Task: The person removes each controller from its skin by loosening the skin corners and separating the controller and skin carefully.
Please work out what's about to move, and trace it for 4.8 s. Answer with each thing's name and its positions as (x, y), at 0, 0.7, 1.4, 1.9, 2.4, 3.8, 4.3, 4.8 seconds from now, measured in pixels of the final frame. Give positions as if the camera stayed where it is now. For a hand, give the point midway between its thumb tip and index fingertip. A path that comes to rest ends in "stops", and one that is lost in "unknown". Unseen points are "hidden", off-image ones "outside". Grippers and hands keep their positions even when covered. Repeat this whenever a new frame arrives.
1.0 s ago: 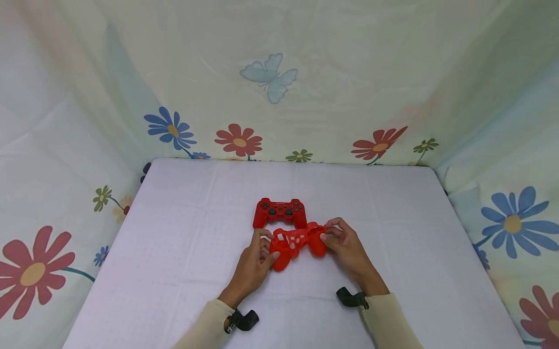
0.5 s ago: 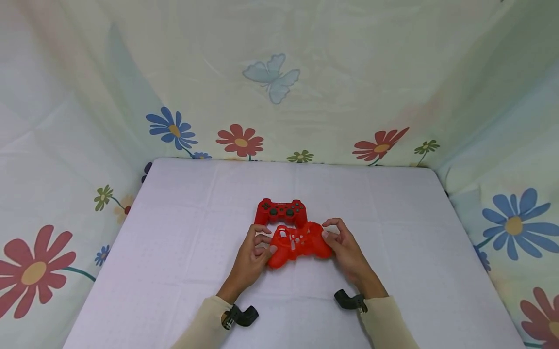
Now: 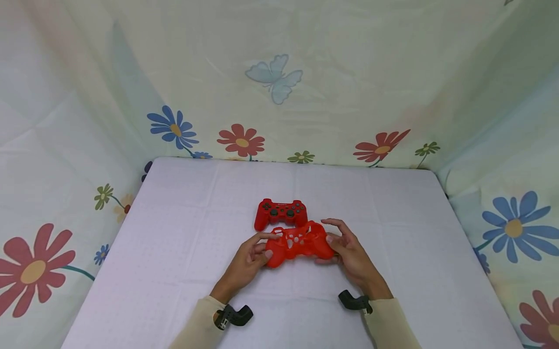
red silicone controller skin: (299, 241) (292, 241) (282, 243) (283, 244) (282, 244) (284, 243) (283, 242) (271, 235)
left hand: (289, 246) (282, 243) (272, 242) (274, 234) (271, 234) (270, 238) (275, 244) (258, 237)
right hand: (335, 230) (328, 240) (323, 247) (321, 237) (322, 240) (322, 238) (319, 244) (305, 236)

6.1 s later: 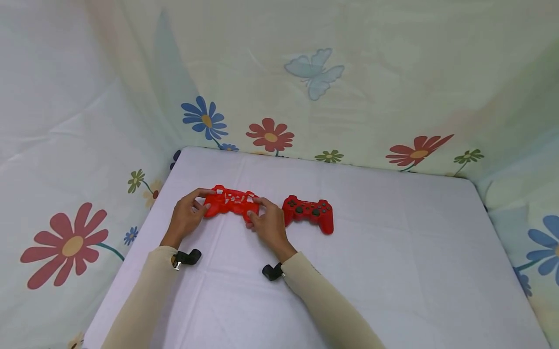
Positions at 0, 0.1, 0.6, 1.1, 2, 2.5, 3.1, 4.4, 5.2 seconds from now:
red game controller: (307, 210) (307, 210) (307, 210) (307, 210) (307, 210) (308, 211) (309, 211) (344, 221) (345, 221)
left hand: (224, 199) (224, 199) (225, 198) (253, 196) (308, 201) (314, 206) (314, 208) (349, 218) (344, 215)
right hand: (262, 205) (263, 205) (262, 207) (279, 204) (334, 206) (331, 210) (332, 212) (368, 224) (363, 220)

